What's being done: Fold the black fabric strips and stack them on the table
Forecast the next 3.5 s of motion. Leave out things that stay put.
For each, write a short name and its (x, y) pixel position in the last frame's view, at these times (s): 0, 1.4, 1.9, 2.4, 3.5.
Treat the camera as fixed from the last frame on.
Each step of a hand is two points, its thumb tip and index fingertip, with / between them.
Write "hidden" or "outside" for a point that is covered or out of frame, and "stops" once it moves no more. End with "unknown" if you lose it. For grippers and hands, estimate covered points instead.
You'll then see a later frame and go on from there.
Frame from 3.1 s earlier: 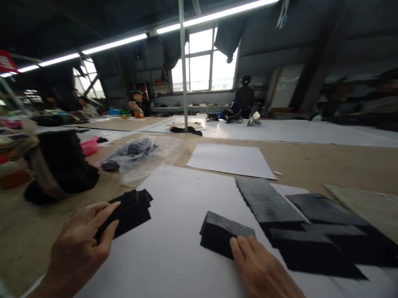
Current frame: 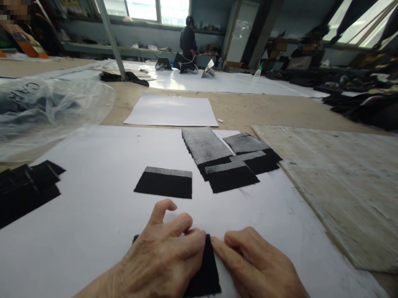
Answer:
black fabric strip: (194, 268) (180, 269) (172, 267) (157, 261) (141, 263)
left hand: (202, 241)/(196, 252) (170, 252)/(177, 251) (161, 253)/(160, 265) (139, 246)/(159, 243) (127, 249)/(141, 250)
right hand: (234, 257)/(214, 239) (200, 253)/(191, 251) (194, 247)/(184, 244) (184, 243)/(170, 243) (161, 235)/(158, 254)

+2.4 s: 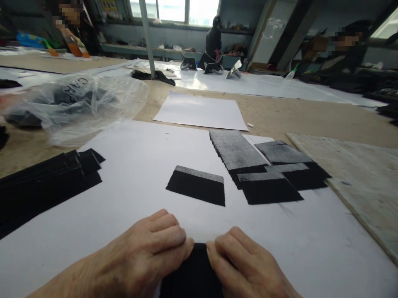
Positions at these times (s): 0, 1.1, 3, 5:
black fabric strip: (196, 272) (180, 270) hidden (84, 212)
left hand: (182, 253)/(197, 251) (169, 252)/(178, 255) unknown
right hand: (222, 257)/(206, 253) (197, 243)/(191, 261) unknown

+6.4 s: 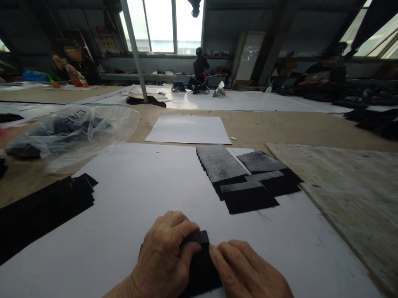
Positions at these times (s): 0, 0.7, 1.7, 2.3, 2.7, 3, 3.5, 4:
black fabric strip: (194, 264) (197, 274) (197, 274) (191, 281) (193, 282) (188, 292) (181, 289) (178, 290)
left hand: (191, 239)/(202, 236) (201, 243)/(208, 243) (183, 248)/(186, 251) (163, 256)/(174, 246) (164, 256)/(165, 265) (158, 261)/(157, 279) (140, 259)/(156, 252) (140, 257)/(143, 275)
right hand: (228, 267)/(210, 253) (227, 253)/(208, 239) (218, 263)/(203, 257) (201, 252)/(189, 249) (198, 255)/(181, 239) (179, 252)/(172, 256) (178, 258)/(169, 252) (164, 251)/(168, 276)

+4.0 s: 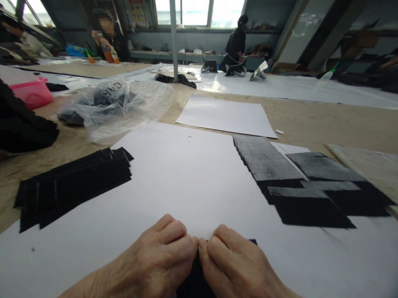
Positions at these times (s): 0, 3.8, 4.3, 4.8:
black fabric strip: (197, 275) outside hidden hidden
right hand: (211, 252)/(213, 279) (264, 250)/(279, 272) (272, 242)/(272, 244) (335, 225)/(309, 222)

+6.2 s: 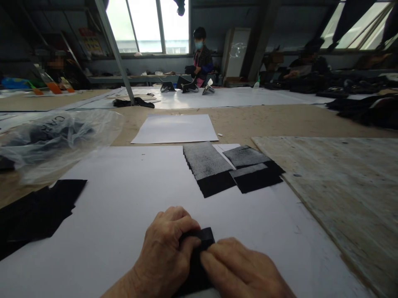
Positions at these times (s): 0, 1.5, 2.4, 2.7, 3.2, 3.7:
black fabric strip: (196, 261) (199, 257) (179, 260) (169, 259) (147, 269) (141, 261)
left hand: (190, 235)/(200, 235) (191, 245)/(198, 239) (183, 248)/(185, 255) (163, 250)/(177, 246) (164, 252)/(163, 272) (144, 254)/(159, 251)

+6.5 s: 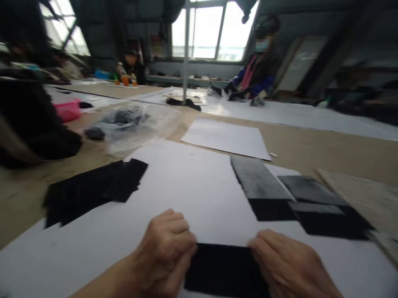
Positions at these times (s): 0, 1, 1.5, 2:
black fabric strip: (225, 269) (247, 247) (198, 204) (163, 173)

